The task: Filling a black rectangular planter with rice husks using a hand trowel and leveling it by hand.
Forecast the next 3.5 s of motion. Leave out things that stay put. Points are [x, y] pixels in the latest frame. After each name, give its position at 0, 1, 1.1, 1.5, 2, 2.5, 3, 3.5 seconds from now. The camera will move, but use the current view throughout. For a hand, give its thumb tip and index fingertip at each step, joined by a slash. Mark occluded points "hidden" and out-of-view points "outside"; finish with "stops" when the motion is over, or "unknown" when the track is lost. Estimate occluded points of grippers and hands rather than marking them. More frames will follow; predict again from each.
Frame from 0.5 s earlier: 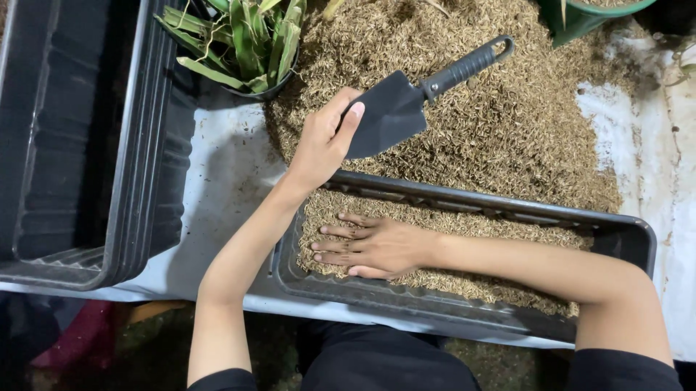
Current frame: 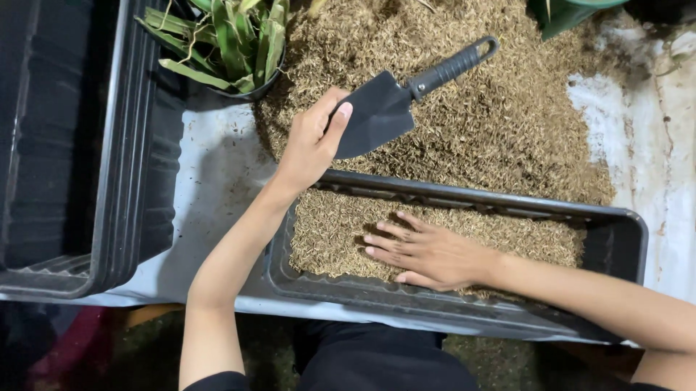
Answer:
black hand trowel: [406, 93] [484, 173] [496, 170] [616, 103] [610, 124] [611, 133] [613, 138] [637, 135]
left hand: [350, 108]/[368, 108] [432, 156]/[438, 155] [446, 141]/[468, 124] [494, 266]/[527, 252] [534, 275]/[579, 247] [546, 277]/[573, 244] [539, 305]/[579, 294] [508, 300]/[550, 292]
right hand: [397, 281]/[366, 253] [528, 188]/[534, 141] [559, 176]/[564, 159] [642, 141]/[676, 136] [629, 158]/[657, 148] [629, 165]/[657, 154] [630, 168]/[657, 159] [654, 168]/[680, 163]

